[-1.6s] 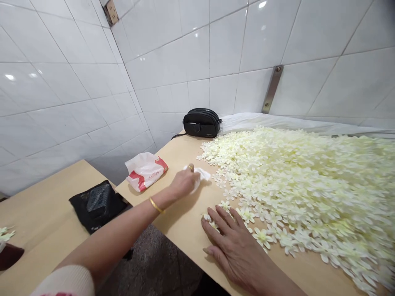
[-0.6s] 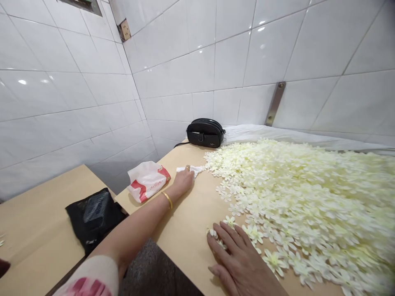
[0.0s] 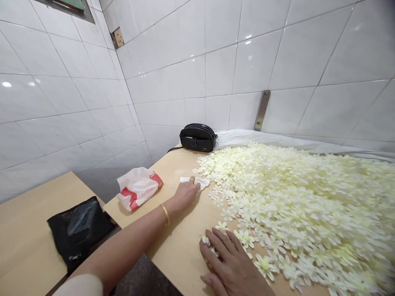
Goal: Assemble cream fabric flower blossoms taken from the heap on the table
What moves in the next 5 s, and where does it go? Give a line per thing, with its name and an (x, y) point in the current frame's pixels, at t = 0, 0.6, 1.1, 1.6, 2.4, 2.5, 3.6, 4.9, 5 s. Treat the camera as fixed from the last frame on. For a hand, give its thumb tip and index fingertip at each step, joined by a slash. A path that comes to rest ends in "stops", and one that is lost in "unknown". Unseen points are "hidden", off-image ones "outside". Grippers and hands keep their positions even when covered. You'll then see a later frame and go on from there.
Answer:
white tissue: (199, 182) (161, 205) (180, 169) (187, 203) (181, 191) (180, 189) hidden (169, 161) (167, 161)
red and white plastic bag: (139, 188) (139, 188) (139, 188) (146, 184) (198, 212) (196, 210) hidden (174, 169) (171, 169)
left hand: (196, 191)/(196, 191) (159, 218)/(164, 214) (182, 174)/(181, 175) (160, 203)/(150, 179) (187, 218)/(189, 206) (184, 214)/(185, 208) unknown

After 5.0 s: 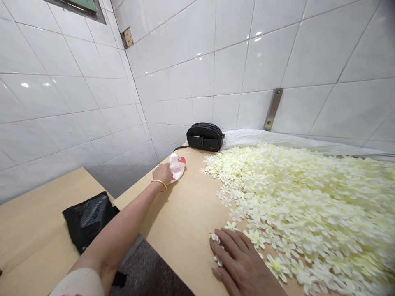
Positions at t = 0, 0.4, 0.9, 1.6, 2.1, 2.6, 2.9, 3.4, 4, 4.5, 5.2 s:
red and white plastic bag: (178, 168) (175, 165) (166, 176) (158, 175) stops
small cluster of cream blossoms: hidden hidden hidden (253, 264) (253, 264) (253, 264) (253, 264) (253, 264) (236, 226) (229, 225) (229, 225)
cream fabric blossom: hidden hidden hidden hidden hidden hidden hidden hidden (274, 282) (269, 261) (273, 264)
left hand: (171, 172)/(170, 170) (160, 172)/(164, 172) (165, 183)/(157, 180) (247, 221)/(239, 214) (264, 228)/(265, 222) (255, 204)/(257, 203) (243, 222)/(241, 210) outside/(271, 276) (266, 264)/(272, 254) outside outside
right hand: (219, 265)/(212, 244) (219, 267)/(210, 246) (217, 278)/(213, 245) (299, 286)/(283, 258) outside/(315, 286) (315, 273)/(299, 256) (308, 266)/(293, 250) outside/(287, 293) outside outside outside

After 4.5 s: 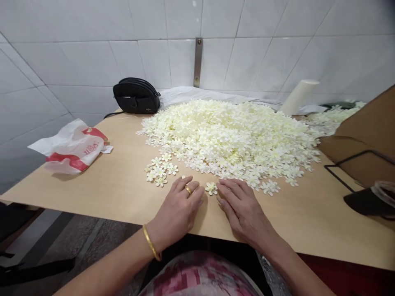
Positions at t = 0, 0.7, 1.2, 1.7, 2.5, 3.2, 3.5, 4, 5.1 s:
cream fabric blossom: (211, 188) (218, 194) (216, 190) (219, 195) (218, 192) (219, 191) (224, 175) (229, 153) (220, 155)
left hand: (198, 198)/(205, 189) (211, 218)/(226, 203) (217, 215)/(228, 201) (218, 215)/(225, 215) (228, 218)/(231, 205) (218, 202)/(225, 196) (228, 176)/(225, 179) (231, 148)/(220, 161) (222, 146)/(221, 156)
right hand: (224, 200)/(216, 188) (237, 211)/(221, 195) (226, 208)/(212, 194) (243, 214)/(225, 195) (234, 214)/(220, 198) (227, 204)/(218, 196) (235, 178)/(229, 183) (231, 140)/(232, 158) (224, 151)/(223, 158)

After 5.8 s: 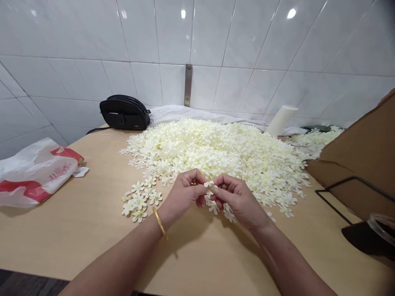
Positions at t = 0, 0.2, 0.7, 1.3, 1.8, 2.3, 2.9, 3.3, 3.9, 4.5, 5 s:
cream fabric blossom: (209, 187) (206, 180) (212, 183) (211, 181) (210, 183) (210, 182) (215, 181) (225, 178) (210, 179) (214, 187) (208, 181)
left hand: (210, 188)/(207, 187) (206, 184)/(205, 187) (214, 188)/(207, 185) (213, 182)/(206, 188) (208, 177)/(209, 188) (209, 178)/(209, 186) (203, 171)/(221, 196) (211, 176)/(226, 203) (206, 174)/(216, 190) (217, 187)/(221, 182) (208, 179)/(207, 178)
right hand: (211, 188)/(212, 191) (211, 190)/(205, 189) (217, 180)/(210, 177) (215, 180)/(206, 177) (216, 183)/(221, 199) (213, 186)/(209, 166) (217, 183)/(211, 172) (226, 176)/(226, 188) (212, 183)/(205, 170) (218, 176)/(218, 198) (215, 177)/(211, 180)

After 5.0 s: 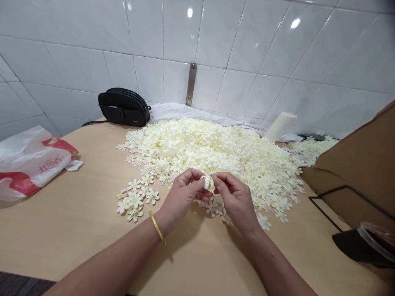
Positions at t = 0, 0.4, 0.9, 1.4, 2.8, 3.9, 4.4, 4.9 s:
left hand: (209, 181)/(207, 180) (208, 178)/(206, 182) (206, 176)/(203, 184) (206, 176)/(206, 184) (207, 182)/(203, 183) (204, 183)/(199, 178) (204, 187)/(206, 179) (212, 183)/(206, 189)
right hand: (216, 180)/(211, 182) (211, 185)/(208, 181) (214, 187)/(207, 176) (211, 188)/(207, 188) (216, 190)/(207, 184) (217, 181)/(217, 178) (213, 182)/(213, 190) (217, 179)/(217, 190)

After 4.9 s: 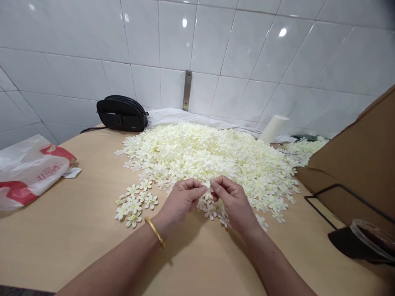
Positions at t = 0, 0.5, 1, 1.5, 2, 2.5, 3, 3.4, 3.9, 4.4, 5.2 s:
cream fabric blossom: (207, 188) (209, 191) (209, 189) (200, 188) (214, 183) (214, 168) (217, 168) (212, 175) (187, 181) (208, 176) (207, 179)
left hand: (208, 186)/(203, 193) (207, 183)/(204, 196) (209, 190)/(203, 195) (202, 186)/(199, 184) (212, 183)/(208, 188) (213, 172)/(208, 177) (214, 170)/(210, 176) (210, 171)/(209, 180) (183, 155)/(197, 170) (206, 172)/(206, 174) (208, 176)/(206, 179)
right hand: (213, 182)/(213, 193) (212, 182)/(215, 192) (218, 178)/(214, 192) (210, 199)/(200, 193) (221, 181)/(220, 189) (222, 159)/(220, 169) (223, 160)/(224, 173) (222, 151)/(223, 161) (203, 180)/(199, 178) (214, 174)/(211, 180) (215, 182)/(207, 182)

